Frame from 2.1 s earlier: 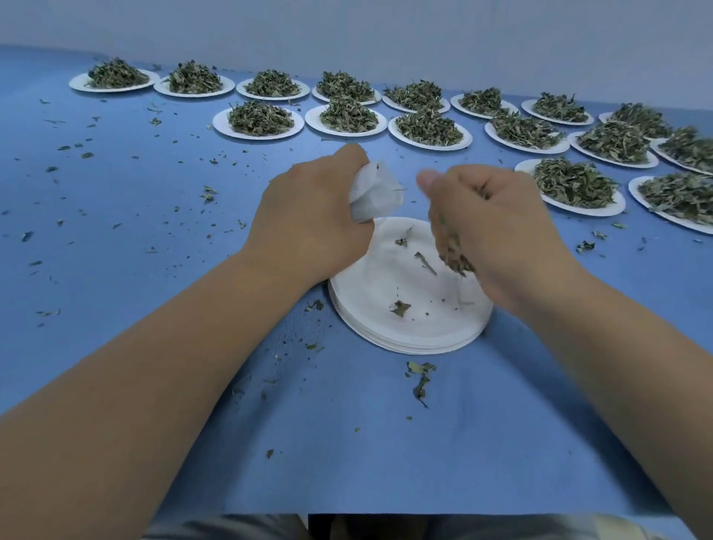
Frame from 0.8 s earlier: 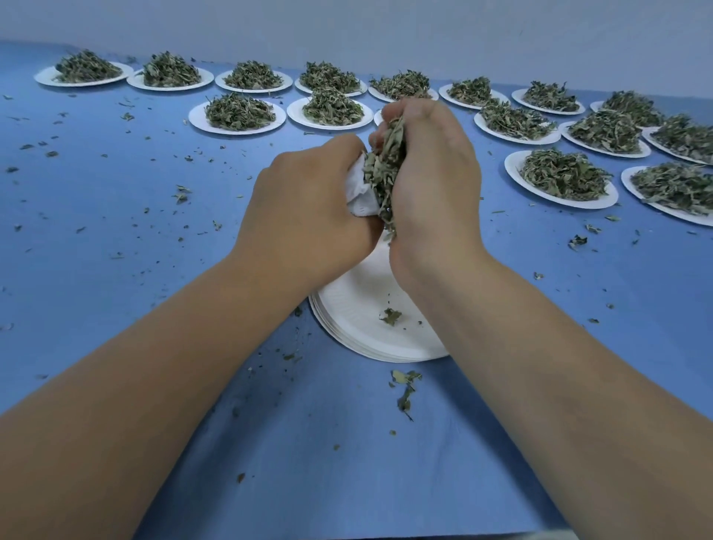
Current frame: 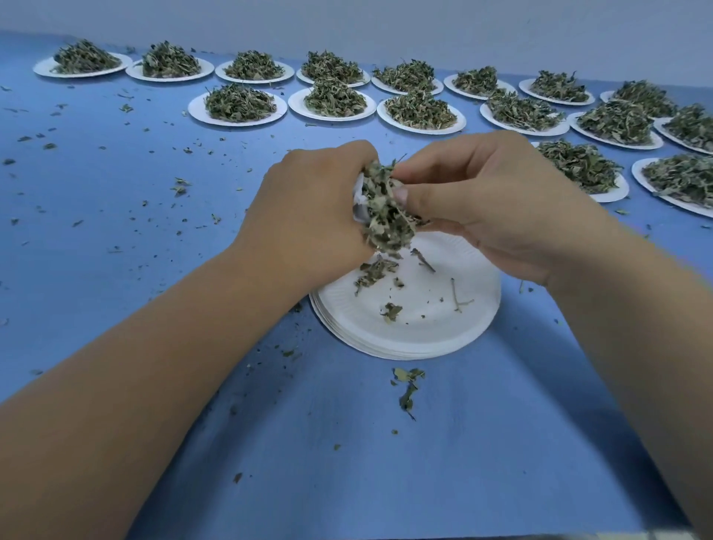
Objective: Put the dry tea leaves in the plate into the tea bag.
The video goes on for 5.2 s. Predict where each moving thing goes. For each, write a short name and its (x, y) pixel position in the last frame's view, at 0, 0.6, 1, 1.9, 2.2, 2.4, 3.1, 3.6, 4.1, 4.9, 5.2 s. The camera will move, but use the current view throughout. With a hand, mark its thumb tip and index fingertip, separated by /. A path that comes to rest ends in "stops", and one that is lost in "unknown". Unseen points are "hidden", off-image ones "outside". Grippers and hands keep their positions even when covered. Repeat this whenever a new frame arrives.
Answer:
white tea bag with leaves: (361, 200) (369, 209) (378, 203) (399, 190) (404, 189) (403, 179) (385, 181) (398, 199) (410, 191) (380, 196) (367, 194)
handful of dry tea leaves: (384, 209) (388, 217) (400, 213) (409, 201) (415, 203) (413, 199) (384, 200) (390, 286) stops
left hand: (374, 213)/(364, 196) (384, 218)/(422, 115) (385, 218)/(441, 118) (393, 210)/(380, 193) (403, 216)/(387, 195) (392, 204)/(386, 190) (368, 184)/(373, 175) (384, 212)/(385, 205) (400, 208)/(400, 192) (356, 191)/(367, 179) (325, 172)/(363, 137)
right hand: (395, 201)/(391, 188) (389, 212)/(406, 171) (409, 210)/(384, 171) (410, 199)/(425, 190) (428, 194)/(426, 177) (431, 189)/(428, 172) (393, 201)/(391, 185) (393, 202)/(385, 187) (404, 177)/(414, 162) (383, 192)/(383, 192) (392, 176)/(401, 178)

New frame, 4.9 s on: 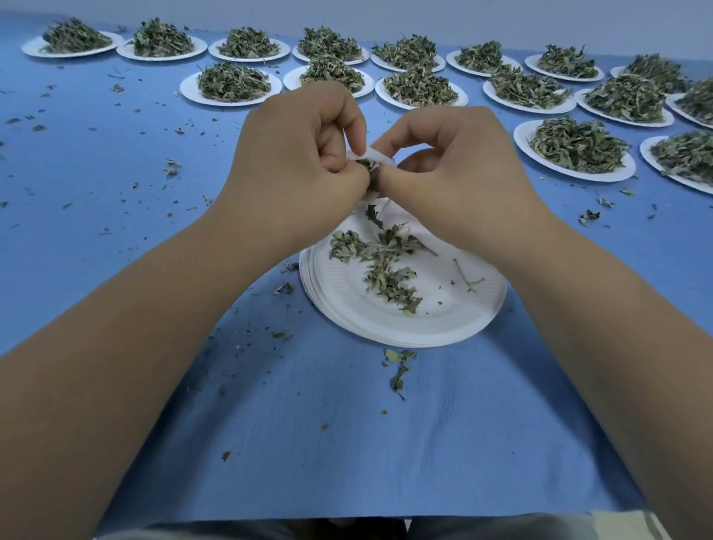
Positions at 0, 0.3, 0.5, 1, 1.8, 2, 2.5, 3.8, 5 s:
white tea bag with leaves: (373, 174) (359, 172) (349, 171) (315, 127) (313, 154) (317, 154) (314, 142) (304, 124) (323, 127)
handful of dry tea leaves: (383, 265) (383, 265) (383, 265) (383, 265) (383, 265) (383, 265) (383, 265) (383, 265) (374, 251)
left hand: (348, 168)/(359, 155) (314, 147)/(353, 110) (332, 197)/(377, 107) (342, 158)/(333, 118) (310, 184)/(332, 163) (310, 185)/(334, 163) (304, 178)/(310, 164) (310, 160)/(311, 136) (320, 168)/(329, 143)
right hand: (377, 170)/(376, 169) (385, 152)/(395, 155) (390, 151)/(392, 142) (367, 91)/(338, 81) (355, 145)/(339, 145) (366, 133)/(352, 142) (377, 130)/(372, 134) (362, 208)/(348, 193) (348, 268)/(352, 223)

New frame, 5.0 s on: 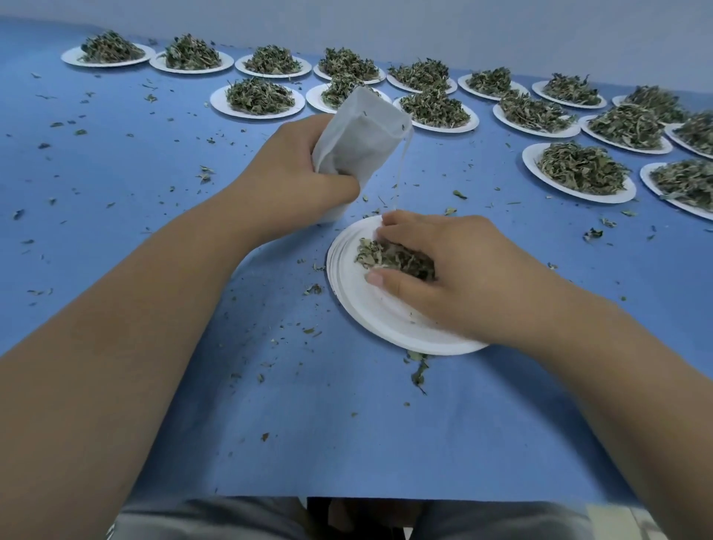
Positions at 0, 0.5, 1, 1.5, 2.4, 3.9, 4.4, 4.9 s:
white tea bag with leaves: (356, 145) (369, 146) (394, 179) (389, 176) (383, 168) (383, 168) (377, 164) (385, 174)
handful of dry tea leaves: (397, 258) (390, 254) (412, 285) (439, 312) (482, 119) (422, 156) (424, 154) (428, 176)
left hand: (351, 181)/(362, 159) (361, 186)/(364, 169) (402, 207)/(374, 189) (391, 210)/(369, 189) (375, 195)/(362, 175) (368, 189)/(360, 164) (370, 190)/(355, 174) (370, 195)/(366, 175)
right hand: (373, 272)/(375, 232) (369, 278)/(368, 247) (383, 311)/(381, 276) (389, 324)/(417, 310) (519, 55)/(503, 74) (420, 98)/(389, 105) (451, 125)/(435, 104) (427, 160)/(422, 85)

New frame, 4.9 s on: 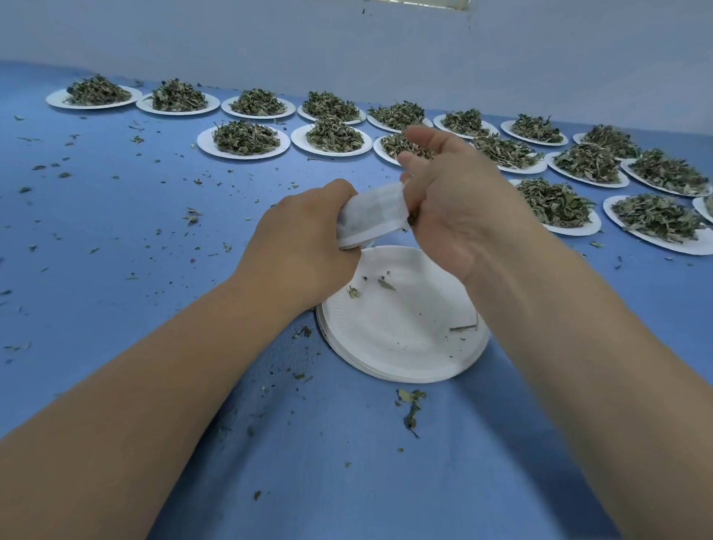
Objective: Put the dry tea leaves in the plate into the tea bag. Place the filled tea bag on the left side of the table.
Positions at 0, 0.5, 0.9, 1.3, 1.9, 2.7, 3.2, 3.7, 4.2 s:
white tea bag with leaves: (370, 216) (371, 216) (355, 199) (338, 181) (340, 184) (341, 182) (340, 183) (324, 182) (163, 144)
left hand: (357, 236)/(352, 217) (353, 234)/(352, 213) (347, 224)/(329, 218) (353, 212)/(331, 199) (369, 218)/(351, 199) (363, 224)/(355, 201) (361, 226)/(359, 196) (359, 208)/(343, 176) (175, 84)/(212, 120)
right hand: (409, 203)/(402, 137) (395, 71)/(358, 114) (399, 78)/(360, 112) (401, 127)/(361, 157) (359, 195)/(354, 195) (370, 174)/(371, 191) (382, 161)/(367, 185) (375, 129)/(351, 125) (149, 186)/(169, 117)

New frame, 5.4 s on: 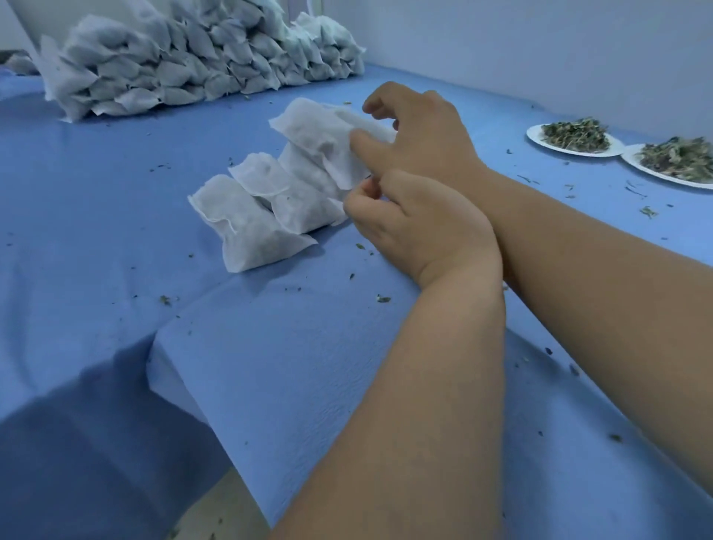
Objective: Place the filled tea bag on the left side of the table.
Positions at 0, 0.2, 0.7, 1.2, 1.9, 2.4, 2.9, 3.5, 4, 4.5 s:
paper plate of tea leaves: (575, 139) (575, 139) (575, 139) (575, 139) (576, 146) outside outside hidden hidden hidden
right hand: (355, 132)/(363, 110) (518, 162)/(511, 154) outside (616, 192)/(616, 205) (551, 172)/(580, 184) outside outside unknown

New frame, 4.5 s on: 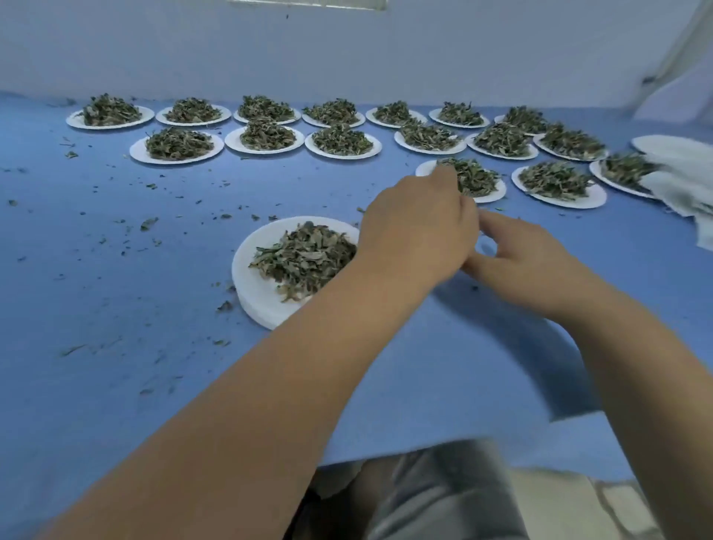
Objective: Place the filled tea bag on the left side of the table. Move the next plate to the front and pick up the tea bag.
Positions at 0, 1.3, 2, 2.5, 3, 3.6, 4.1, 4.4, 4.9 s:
empty white tea bag: hidden outside (536, 215) (512, 222) (525, 194) (358, 102) (205, 141) (171, 150) (167, 157)
empty white tea bag: hidden hidden hidden (552, 236) (628, 192) (564, 228) hidden hidden hidden
left hand: (454, 185)/(442, 196) (540, 240)/(543, 223) (538, 204)/(532, 218) (545, 208)/(522, 208) (507, 142)/(502, 182) (354, 106)/(352, 142) (220, 188)/(167, 159) (228, 191)/(161, 79) (212, 198)/(129, 64)
right hand: (448, 243)/(438, 224) (689, 243)/(669, 239) (535, 246)/(527, 237) (513, 252)/(537, 211) (650, 229)/(640, 185) (378, 118)/(375, 95) (234, 117)/(224, 119) (201, 150)/(167, 160) (178, 135)/(164, 153)

